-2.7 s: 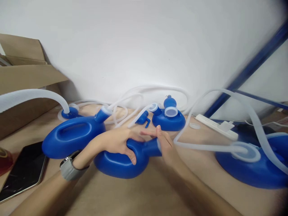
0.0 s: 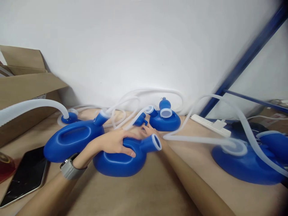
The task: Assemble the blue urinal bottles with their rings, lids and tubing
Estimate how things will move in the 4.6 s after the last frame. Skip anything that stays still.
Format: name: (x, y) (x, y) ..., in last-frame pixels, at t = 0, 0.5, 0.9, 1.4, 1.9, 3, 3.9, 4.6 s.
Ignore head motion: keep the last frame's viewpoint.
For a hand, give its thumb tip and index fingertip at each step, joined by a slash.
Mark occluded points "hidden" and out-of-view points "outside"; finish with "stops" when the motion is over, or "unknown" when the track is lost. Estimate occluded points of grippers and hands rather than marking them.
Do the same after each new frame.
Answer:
blue urinal bottle: (122, 158) (124, 161) (132, 163) stops
blue funnel cup with handle: (140, 120) (151, 123) (145, 117) (148, 116) (162, 124) (163, 116) (171, 123) (171, 129)
translucent lid with strap: hidden hidden hidden (181, 146) (182, 128) (157, 94) (150, 120) (145, 123)
left hand: (137, 158)/(145, 140) (137, 153)/(142, 139) (145, 118)/(141, 116) (157, 115)/(146, 100) (169, 135)/(174, 102) (163, 118)/(155, 89) (152, 129)/(152, 108) (151, 112)/(148, 124)
right hand: (141, 131)/(140, 128) (156, 127)/(158, 131) (157, 122)/(155, 126) (170, 116)/(162, 118) (184, 113)/(184, 109) (167, 133)/(173, 102) (172, 137)/(178, 99) (173, 138)/(165, 134)

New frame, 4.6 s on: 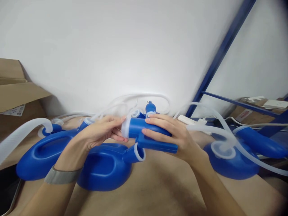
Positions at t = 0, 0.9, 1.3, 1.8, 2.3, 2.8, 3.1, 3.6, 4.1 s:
blue funnel cup with handle: (148, 131) (152, 131) (155, 130) (152, 131) (153, 129) (149, 130) (140, 129) (145, 136) (146, 139)
translucent lid with strap: (126, 128) (131, 128) (135, 127) (134, 129) (136, 132) (129, 124) (122, 125) (133, 135) hidden
left hand: (130, 116)/(129, 129) (138, 131)/(138, 127) (141, 136)/(140, 119) (135, 137)/(140, 124) (140, 137)/(147, 121) (142, 140)/(152, 112) (141, 126)/(142, 105) (145, 135)/(150, 118) (144, 138)/(157, 122)
right hand: (150, 140)/(140, 136) (150, 141)/(145, 129) (152, 137)/(146, 124) (146, 140)/(142, 123) (145, 137)/(144, 119) (148, 135)/(143, 117) (154, 123)/(146, 108) (154, 117)/(146, 120) (149, 125)/(149, 126)

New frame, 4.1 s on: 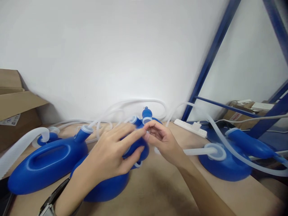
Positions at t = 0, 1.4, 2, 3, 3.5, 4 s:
blue urinal bottle: (48, 164) (48, 164) (48, 164) (58, 159) (60, 154) (60, 145)
translucent tube with cap: hidden hidden hidden (81, 156) (81, 156) (88, 148)
left hand: (138, 144)/(150, 129) (140, 143)/(147, 142) (144, 144)/(152, 131) (79, 141)/(77, 135) (81, 138)/(78, 131) (75, 125)/(71, 124)
right hand: (142, 132)/(143, 132) (148, 137)/(144, 129) (151, 130)/(147, 129) (137, 145)/(138, 143) unknown

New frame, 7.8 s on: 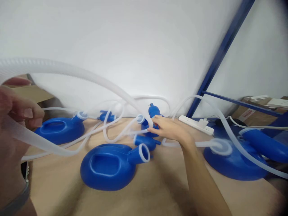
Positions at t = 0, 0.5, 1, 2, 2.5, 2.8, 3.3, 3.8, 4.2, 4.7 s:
blue urinal bottle: (110, 166) (110, 166) (110, 166) (111, 156) (110, 157) (113, 159) (114, 159) (113, 159) (113, 159) (114, 164)
translucent tube with cap: (76, 72) (77, 62) (121, 101) (120, 115) (118, 118) (116, 122) (115, 125) (110, 124) (101, 130) (106, 130)
white plastic ring: (144, 153) (144, 153) (144, 153) (135, 141) (136, 141) hidden hidden hidden hidden hidden
right hand: (148, 127)/(153, 128) (133, 129)/(130, 124) (147, 106)/(150, 102) (160, 143)/(152, 141) (148, 135)/(145, 127) (142, 138)/(138, 136) (133, 149)/(139, 137) (140, 147)/(140, 136) (140, 146)/(140, 136) (138, 147)/(137, 130)

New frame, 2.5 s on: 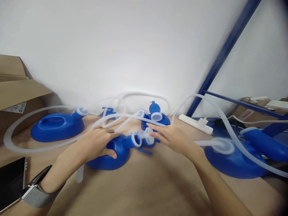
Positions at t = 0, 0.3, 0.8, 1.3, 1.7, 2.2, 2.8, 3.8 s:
blue urinal bottle: (111, 154) (114, 156) (114, 156) (114, 156) (113, 156) (115, 161) (115, 162) (115, 166)
translucent tube with cap: (119, 115) (117, 119) (116, 122) (111, 121) (102, 127) (106, 127) (108, 128) (108, 130)
left hand: (117, 155)/(122, 137) (121, 159)/(127, 137) (123, 159)/(122, 136) (105, 134)/(104, 119) (99, 155)/(108, 131) (123, 161)/(127, 139) (123, 169)/(126, 139) (126, 170)/(126, 143)
right hand: (150, 133)/(146, 125) (144, 135)/(139, 134) (134, 146)/(140, 135) (141, 144)/(141, 134) (141, 144)/(141, 134) (139, 144)/(138, 128) (134, 144)/(139, 133) (130, 142)/(143, 140)

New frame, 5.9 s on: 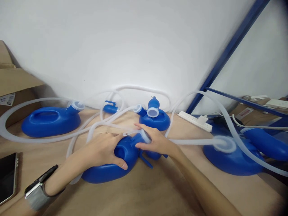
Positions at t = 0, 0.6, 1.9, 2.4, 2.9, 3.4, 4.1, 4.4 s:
blue urinal bottle: (112, 162) (112, 161) (113, 160) (112, 160) (113, 160) (113, 161) (111, 158) (106, 156)
left hand: (127, 167)/(127, 137) (127, 165)/(125, 136) (123, 134)/(126, 136) (129, 137)/(130, 137) (131, 137)/(129, 135) (130, 137)/(129, 136) (129, 136)/(127, 133) (122, 144)/(126, 133)
right hand: (135, 144)/(133, 123) (141, 144)/(149, 136) (137, 129)/(137, 123) (133, 132)/(135, 135) (134, 132)/(135, 134) (133, 131)/(135, 134) (148, 127)/(146, 123) (149, 137)/(147, 137)

